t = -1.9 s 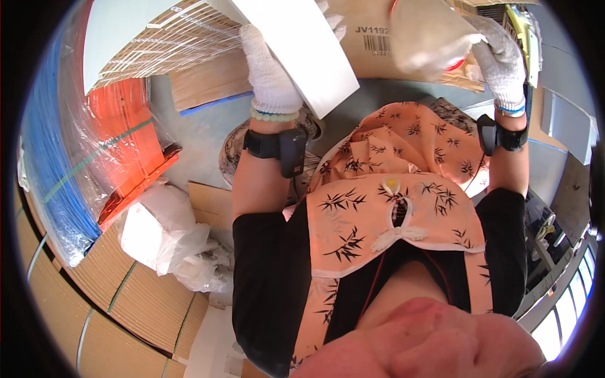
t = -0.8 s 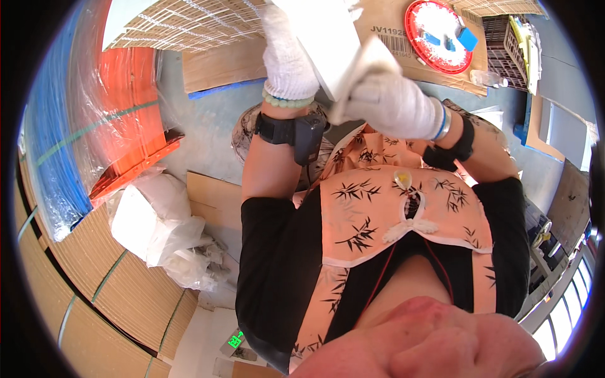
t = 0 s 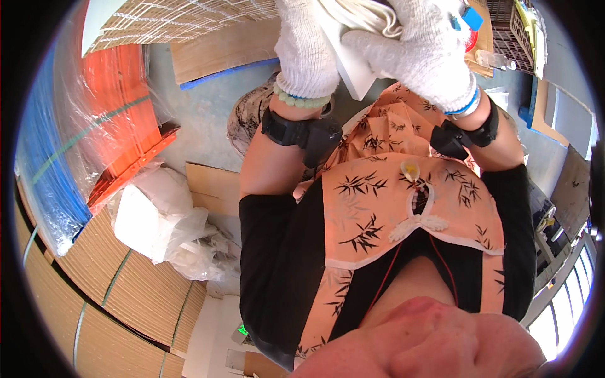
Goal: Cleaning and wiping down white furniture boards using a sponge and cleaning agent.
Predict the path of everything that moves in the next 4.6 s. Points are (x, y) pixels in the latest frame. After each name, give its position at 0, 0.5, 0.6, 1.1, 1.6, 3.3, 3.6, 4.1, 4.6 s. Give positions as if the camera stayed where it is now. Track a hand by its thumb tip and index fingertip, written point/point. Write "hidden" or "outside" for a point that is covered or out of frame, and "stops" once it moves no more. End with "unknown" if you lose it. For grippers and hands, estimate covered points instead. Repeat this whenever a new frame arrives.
white furniture board: (345, 33) (365, 40) (367, 44) (367, 25) (373, 30) (353, 12) (302, 13) (324, 13) (410, 48)
folded beige cloth: (364, 17) (391, 40) (392, 40) (378, 22) (399, 12) (379, 0) (380, 106) (429, 38) (434, 9)
left hand: outside outside outside outside outside/(384, 4) outside outside outside (399, 35)/(401, 33)
right hand: (357, 33)/outside (372, 34)/outside (373, 31)/outside (391, 57)/(370, 38) outside (400, 33)/(382, 11) (394, 105)/(383, 100) (438, 36)/(435, 25) outside

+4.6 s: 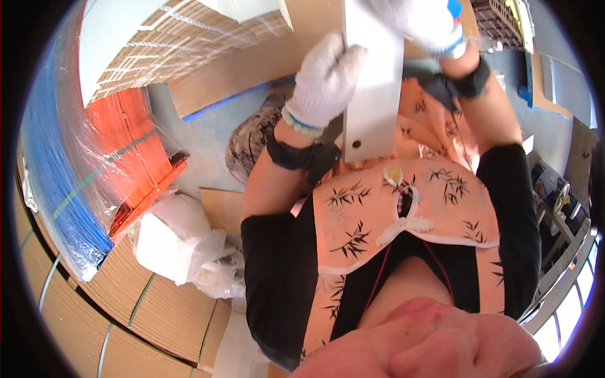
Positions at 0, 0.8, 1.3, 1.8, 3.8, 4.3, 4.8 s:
white furniture board: (373, 57) (302, 31) (303, 37) (299, 36) (363, 38) (285, 40) (353, 48)
folded beige cloth: (388, 11) (399, 104) (384, 107) (386, 102) hidden (346, 22) hidden
small blue scraper: (429, 12) (429, 12) (429, 12) (429, 12) (458, 15) (439, 16) (477, 88)
left hand: (360, 46)/(363, 43) (263, 17)/outside (259, 18)/outside (264, 24)/outside (341, 76)/(383, 41) (197, 5)/outside (216, 2)/outside
right hand: outside (382, 96)/(379, 94) (358, 83)/(350, 68) (360, 87)/(349, 68) (456, 18)/(461, 11) (465, 25)/outside (507, 99)/(468, 62)

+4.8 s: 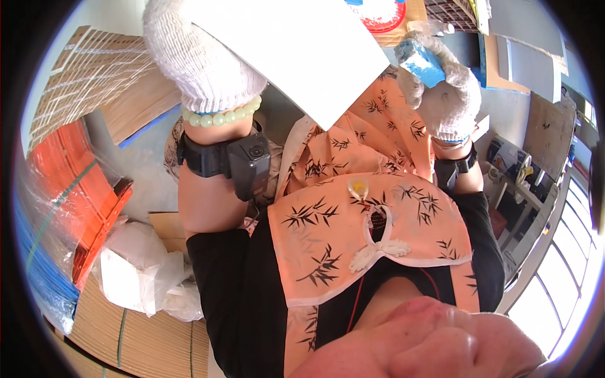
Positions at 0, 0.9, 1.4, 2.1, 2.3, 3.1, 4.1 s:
white furniture board: (279, 28) (292, 15) (298, 15) (278, 12) outside outside outside
small blue scraper: (421, 62) (411, 67) (414, 70) (402, 32) outside hidden outside
right hand: (455, 64)/(408, 36) (397, 93)/(416, 60) (403, 94)/(420, 65) (394, 55)/(412, 25) (433, 14)/outside outside outside

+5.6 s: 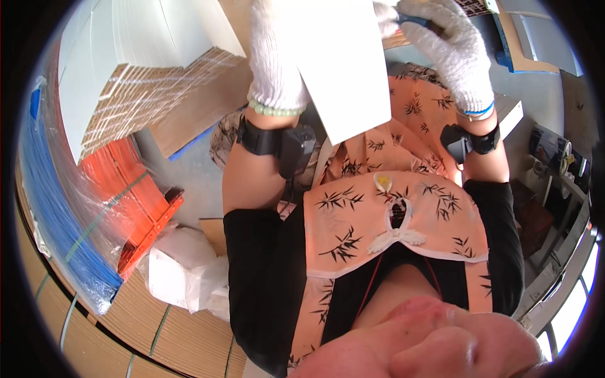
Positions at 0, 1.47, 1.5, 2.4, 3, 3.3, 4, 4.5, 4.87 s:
white furniture board: (336, 43) (327, 24) (323, 26) (343, 40) (333, 28) (330, 22) (313, 41) (312, 50) (313, 55)
small blue scraper: (414, 21) (427, 1) (428, 2) (433, 36) (430, 31) (408, 13) (412, 19) stops
left hand: outside (272, 2)/outside (266, 1)/outside outside outside (319, 13)/outside (300, 36)/(287, 22) (300, 50)/(292, 37) (305, 50)/(295, 48)
right hand: (405, 28)/(406, 13) (441, 11)/outside (441, 12)/outside (452, 43)/(444, 29) (441, 41)/(429, 25) (416, 18)/(410, 7) (416, 20)/(412, 19) (420, 17)/(422, 16) (413, 20)/(420, 14)

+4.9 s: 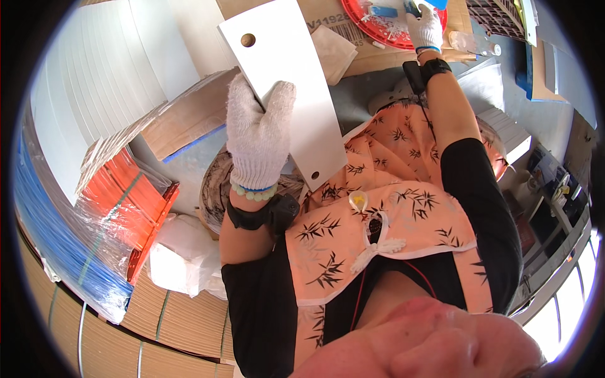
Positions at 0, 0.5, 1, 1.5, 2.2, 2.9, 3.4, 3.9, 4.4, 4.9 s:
white furniture board: (293, 90) (283, 73) (331, 24) (498, 91) (467, 88) (470, 92) (461, 106) hidden hidden hidden
white furniture board: (165, 47) (165, 47) (165, 47) (165, 47) (165, 47) (165, 47) (165, 47) (165, 47) (206, 26) (292, 30)
left hand: (285, 84)/(274, 76) (256, 49)/(249, 40) (273, 32)/(269, 16) (261, 75)/(258, 70) (273, 99)/(268, 98) (274, 96)/(268, 95) (187, 85)/(192, 70) (154, 88)/(170, 62) (164, 91)/(185, 68) (211, 55)/(247, 43)
right hand: (410, 13)/(419, 7) (339, 30)/(348, 6) (341, 102)/(367, 35) (479, 94)/(504, 96) (443, 85)/(455, 96) (450, 93)/(456, 101) (469, 58)/(455, 44) (214, 49)/(218, 15) (218, 42)/(228, 44) (311, 72)/(293, 64)

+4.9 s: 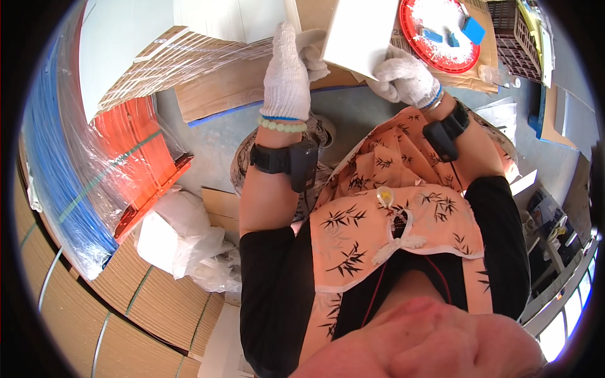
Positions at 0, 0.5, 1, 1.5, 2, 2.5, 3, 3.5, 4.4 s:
white furniture board: (361, 33) (340, 60) (329, 56) (365, 67) (363, 44) (348, 55) (361, 63) (360, 43) (330, 63)
left hand: (288, 31)/(314, 34) (334, 30)/(361, 22) (326, 45)/(343, 4) (356, 73)/(394, 70) (346, 29)/(349, 14) (299, 17)/(310, 3) (345, 49)/(349, 28) (340, 44)/(338, 30) (351, 55)/(359, 42)
right hand: (373, 70)/(355, 62) (384, 56)/(376, 59) (379, 131)/(366, 121) (365, 16)/outside outside (363, 120)/(351, 104) (396, 64)/(366, 40) (394, 53)/(381, 21) (453, 43)/(461, 44)

